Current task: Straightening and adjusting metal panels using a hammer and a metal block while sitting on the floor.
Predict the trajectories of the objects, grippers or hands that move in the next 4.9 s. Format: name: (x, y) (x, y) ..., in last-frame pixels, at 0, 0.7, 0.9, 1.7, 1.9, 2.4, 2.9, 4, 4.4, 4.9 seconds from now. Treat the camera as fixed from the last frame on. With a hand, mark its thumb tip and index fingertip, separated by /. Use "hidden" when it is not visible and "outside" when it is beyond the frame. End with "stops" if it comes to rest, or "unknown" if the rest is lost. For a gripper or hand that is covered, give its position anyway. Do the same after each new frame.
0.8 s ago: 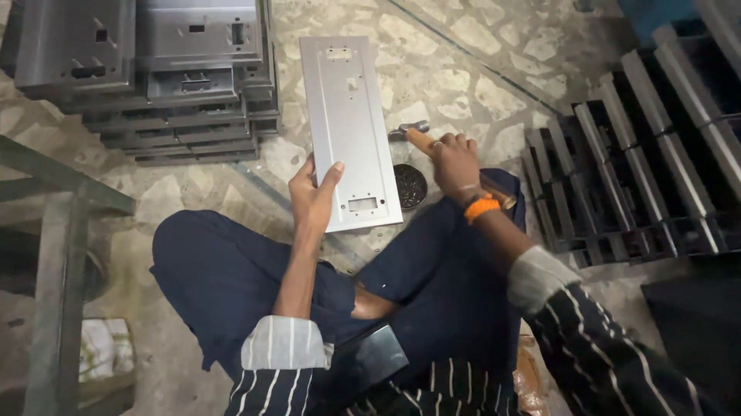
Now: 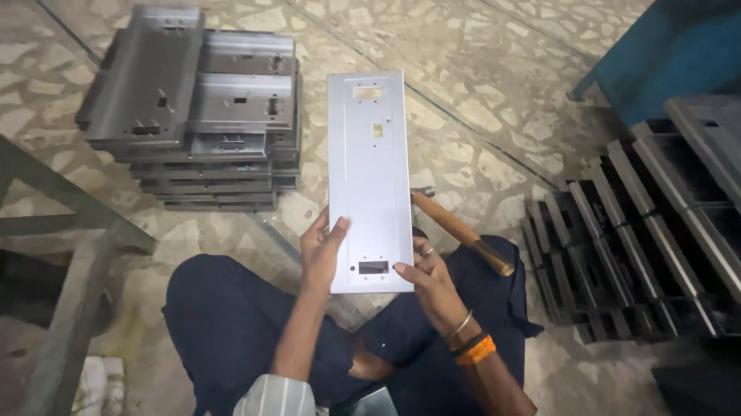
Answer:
grey metal tray panel with cutouts: (369, 181) (243, 10) (231, 18) (229, 55) (224, 62) (241, 100) stops
rectangular steel block: hidden (357, 249) (357, 249) (357, 249) (357, 249) (357, 249) (357, 249) (384, 227) stops
left hand: (346, 219)/(344, 202) (277, 87)/(247, 12) (275, 92)/(257, 25) (200, 99)/(150, 73) (193, 124)/(178, 117) (184, 113)/(178, 96) (343, 209)/(340, 206) (376, 286)/(354, 221) stops
right hand: (398, 266)/(399, 240) (293, 121)/(289, 97) (285, 61)/(260, 54) (273, 91)/(280, 70) (272, 100)/(269, 75) (291, 90)/(297, 74) (410, 216)/(405, 221) (374, 288)/(390, 220) (396, 280)/(389, 222) (411, 262)/(406, 242)

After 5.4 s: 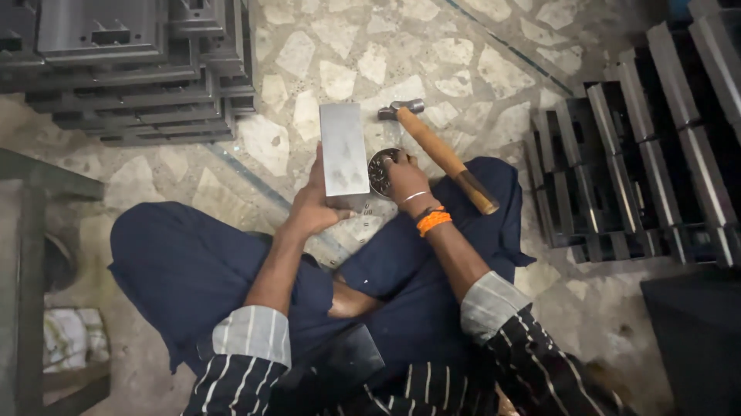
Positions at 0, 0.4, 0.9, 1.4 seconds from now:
left hand: (351, 216)/(315, 141) (354, 218)/(317, 147) (363, 214)/(316, 137) (324, 205)/(314, 147)
right hand: (388, 189)/(384, 162) (393, 164)/(392, 161) (387, 166)/(388, 162) (341, 179)/(343, 173)

